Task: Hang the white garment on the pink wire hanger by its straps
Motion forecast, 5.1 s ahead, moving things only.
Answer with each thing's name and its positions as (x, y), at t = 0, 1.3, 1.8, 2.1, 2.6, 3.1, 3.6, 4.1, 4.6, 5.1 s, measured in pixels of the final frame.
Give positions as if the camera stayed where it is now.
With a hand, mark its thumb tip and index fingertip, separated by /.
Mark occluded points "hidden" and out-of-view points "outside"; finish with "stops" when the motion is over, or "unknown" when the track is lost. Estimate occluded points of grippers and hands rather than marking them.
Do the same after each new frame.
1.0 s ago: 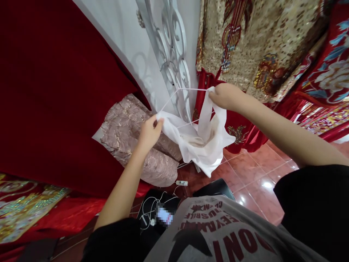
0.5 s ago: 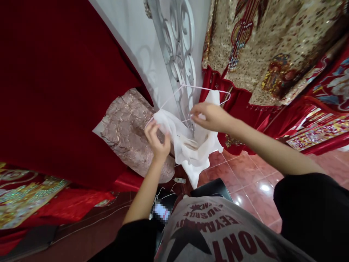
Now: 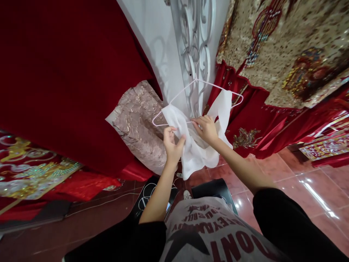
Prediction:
white garment: (199, 146) (196, 150) (199, 146) (203, 145) (197, 152) (190, 151) (193, 147) (208, 140) stops
pink wire hanger: (197, 102) (190, 105) (191, 105) (192, 105) (199, 103) stops
left hand: (184, 135)/(175, 130) (143, 119)/(154, 135) (140, 118)/(150, 135) (145, 118)/(153, 135) (160, 123)/(167, 128) (150, 115)/(144, 106) (173, 109)/(174, 108) (170, 108)/(173, 106) (175, 109)/(177, 108) (173, 109)/(175, 107)
right hand: (192, 122)/(190, 122) (211, 107)/(218, 100) (235, 87)/(238, 96) (253, 88)/(254, 93) (207, 114)/(207, 119) (207, 114)/(208, 120) (213, 116)/(210, 117) (246, 92)/(243, 97) (239, 85)/(242, 89) (232, 89)/(241, 86)

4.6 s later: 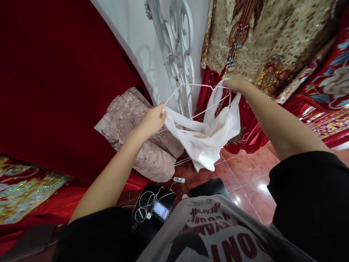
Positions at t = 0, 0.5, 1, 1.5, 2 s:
white garment: (203, 137) (202, 139) (203, 140) (194, 143) (183, 145)
left hand: (165, 113)/(168, 112) (164, 114)/(165, 111) (167, 113)/(170, 112) (173, 120)/(166, 101) (131, 109)/(131, 108)
right hand: (223, 87)/(226, 91) (217, 92)/(224, 88) (209, 91)/(212, 89) (190, 118)/(186, 114) (182, 124)/(182, 126)

